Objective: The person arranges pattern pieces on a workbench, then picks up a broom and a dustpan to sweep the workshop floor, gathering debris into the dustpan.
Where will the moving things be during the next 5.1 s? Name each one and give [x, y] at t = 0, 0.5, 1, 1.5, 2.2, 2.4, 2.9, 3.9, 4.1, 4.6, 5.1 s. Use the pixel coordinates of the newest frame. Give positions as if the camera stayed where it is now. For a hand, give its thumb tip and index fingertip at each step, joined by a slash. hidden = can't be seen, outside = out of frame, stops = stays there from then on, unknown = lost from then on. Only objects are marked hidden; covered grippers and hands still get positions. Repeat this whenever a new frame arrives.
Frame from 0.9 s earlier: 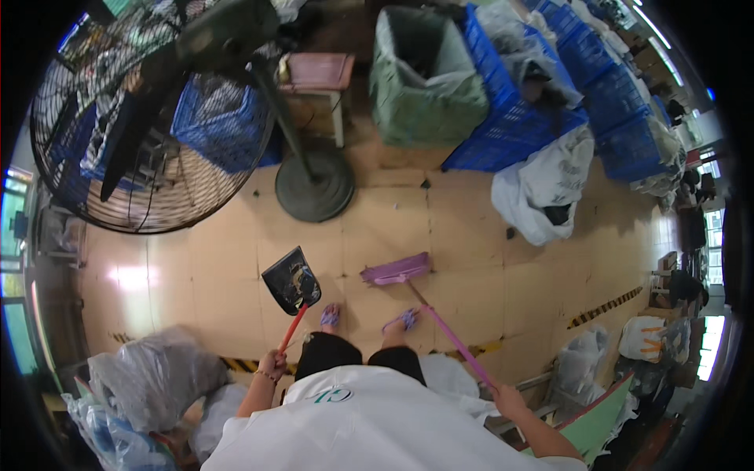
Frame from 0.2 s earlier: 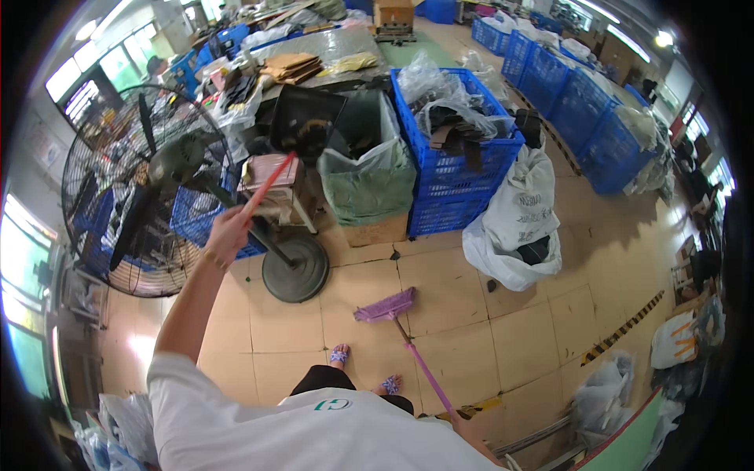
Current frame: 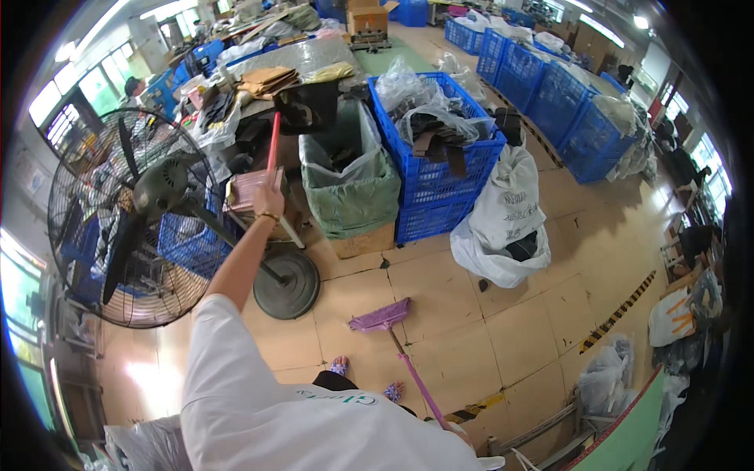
black dustpan with red handle: [306, 108] [352, 143] [366, 152] [443, 275] [392, 294] [391, 296] [416, 303] [468, 303] [472, 299] [510, 309] [525, 310]
purple broom: [399, 347] [401, 345] [425, 342] [478, 381] [305, 396] [320, 389] [497, 361] [559, 336] [556, 365] [577, 372] [570, 411]
left hand: [274, 186]/[271, 178] [281, 204]/[283, 193] [223, 222]/[222, 206] [273, 279]/[276, 279] [337, 256]/[336, 261] [339, 257]/[337, 261] [366, 271]/[364, 277] [413, 294]/[418, 301] [412, 290]/[415, 293] [454, 280]/[454, 285] [481, 280]/[475, 283]
right hand: [441, 435]/[443, 421] [429, 439]/[432, 425] [459, 389]/[460, 388] outside/[472, 469] [208, 421]/[222, 428] [240, 402]/[254, 410] [425, 388]/[437, 393] [517, 385]/[523, 383] [511, 427]/[522, 421] [533, 416]/[526, 419] [534, 434]/[527, 439]

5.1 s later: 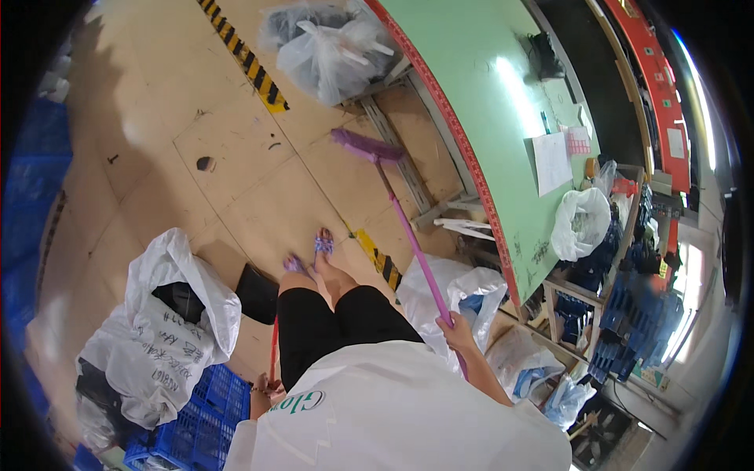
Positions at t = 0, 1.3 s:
black dustpan with red handle: [258, 294] [260, 267]
purple broom: [394, 200] [327, 209]
left hand: [264, 376]/[270, 379] [362, 283]/[367, 261]
right hand: [437, 321]/[441, 321] [402, 363]/[408, 352]

